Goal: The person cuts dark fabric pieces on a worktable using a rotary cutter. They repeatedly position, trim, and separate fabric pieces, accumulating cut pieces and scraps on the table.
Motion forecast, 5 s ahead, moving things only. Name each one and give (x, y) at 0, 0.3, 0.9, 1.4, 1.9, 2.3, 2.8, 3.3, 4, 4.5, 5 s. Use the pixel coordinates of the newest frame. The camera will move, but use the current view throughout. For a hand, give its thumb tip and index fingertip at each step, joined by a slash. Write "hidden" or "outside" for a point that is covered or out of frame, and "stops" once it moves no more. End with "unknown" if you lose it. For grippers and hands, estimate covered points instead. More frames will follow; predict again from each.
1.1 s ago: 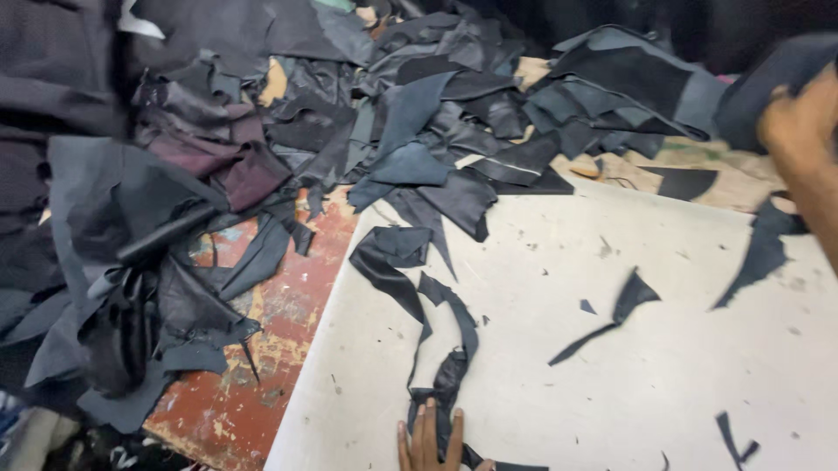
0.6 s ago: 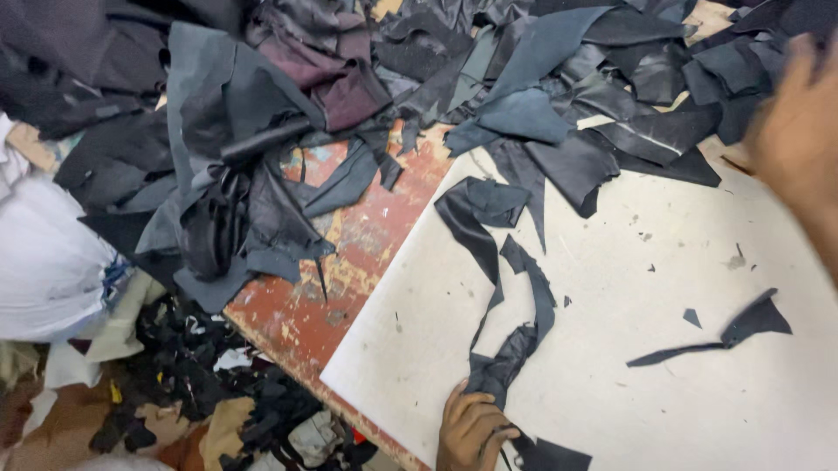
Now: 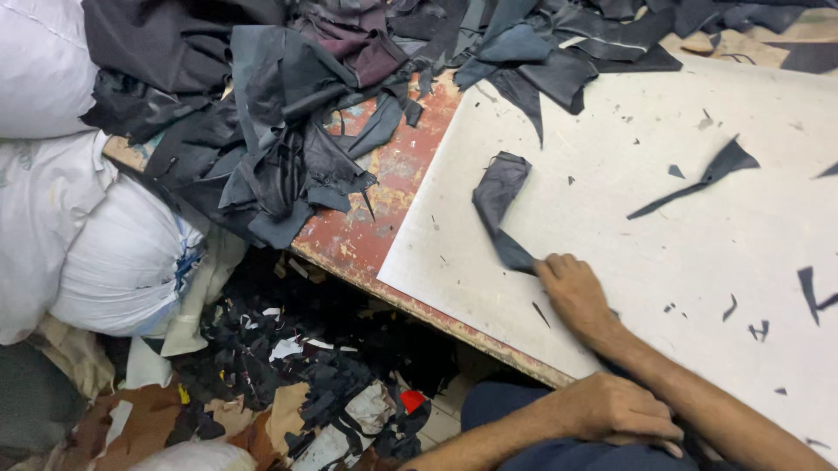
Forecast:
long black leather strip: (513, 249) (597, 284) (806, 462) (762, 383) outside (688, 314) (672, 312) (669, 309) (599, 315) (480, 217) (706, 441)
left hand: (663, 449)/(666, 432) (682, 414)/(721, 351) (626, 374)/(618, 361) (714, 365)/(759, 344) (615, 462)/(599, 456) (560, 259)/(551, 252) (545, 237)/(535, 241) (540, 235)/(528, 238) (465, 184)/(461, 187) (553, 243)/(540, 240) (669, 322)/(655, 310)
right hand: (551, 285)/(535, 260) (684, 358)/(670, 349) outside outside outside outside outside outside outside outside outside

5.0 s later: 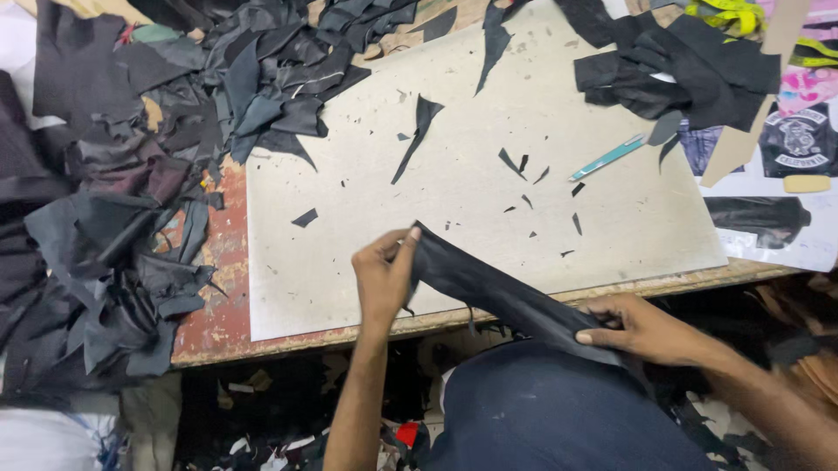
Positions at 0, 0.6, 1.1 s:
long black leather strip: (504, 294) (457, 221) (427, 199)
teal cutter knife: (608, 157) (597, 164) (544, 138)
left hand: (416, 234)/(414, 232) (340, 228)/(338, 231) (347, 268)/(319, 246)
right hand: (583, 338)/(575, 335) (620, 173)/(612, 161) (545, 175)/(551, 167)

